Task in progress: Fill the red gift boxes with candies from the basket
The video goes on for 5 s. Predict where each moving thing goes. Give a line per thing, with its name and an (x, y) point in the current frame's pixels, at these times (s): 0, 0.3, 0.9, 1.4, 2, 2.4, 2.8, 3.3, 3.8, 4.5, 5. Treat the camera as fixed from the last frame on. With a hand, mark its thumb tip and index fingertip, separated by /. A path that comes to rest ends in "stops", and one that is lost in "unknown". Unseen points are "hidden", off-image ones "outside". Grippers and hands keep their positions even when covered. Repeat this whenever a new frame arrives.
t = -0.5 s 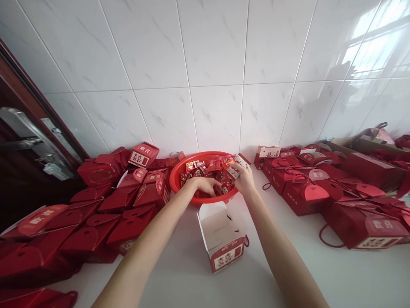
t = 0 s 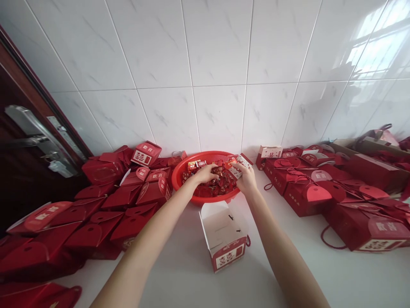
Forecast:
white and red patterned snack packets: (239, 166) (240, 166) (238, 166) (237, 166) (228, 165) (227, 166) (228, 165) (227, 166) (227, 165) (229, 164) (221, 169)
small red wrapped candies: (217, 174) (216, 168) (219, 160) (218, 160) (210, 165) (209, 165) (210, 167) (210, 171) hidden hidden hidden
left hand: (219, 179)/(221, 170) (217, 167)/(217, 165) (222, 162)/(221, 157) (224, 162)/(223, 152) (210, 167)/(211, 157) (213, 168)/(215, 164) (214, 169)/(215, 168) (213, 169)/(214, 175) (212, 167)/(213, 170) (204, 159)/(205, 158) (198, 157)/(200, 157)
right hand: (231, 163)/(235, 161) (231, 162)/(235, 161) (228, 163)/(231, 161) (227, 163)/(230, 159) (217, 165)/(219, 162) (213, 167)/(214, 162) (215, 165)/(215, 162) (210, 171)/(215, 163) (211, 169)/(216, 162) (213, 167)/(216, 164) (206, 169)/(209, 165)

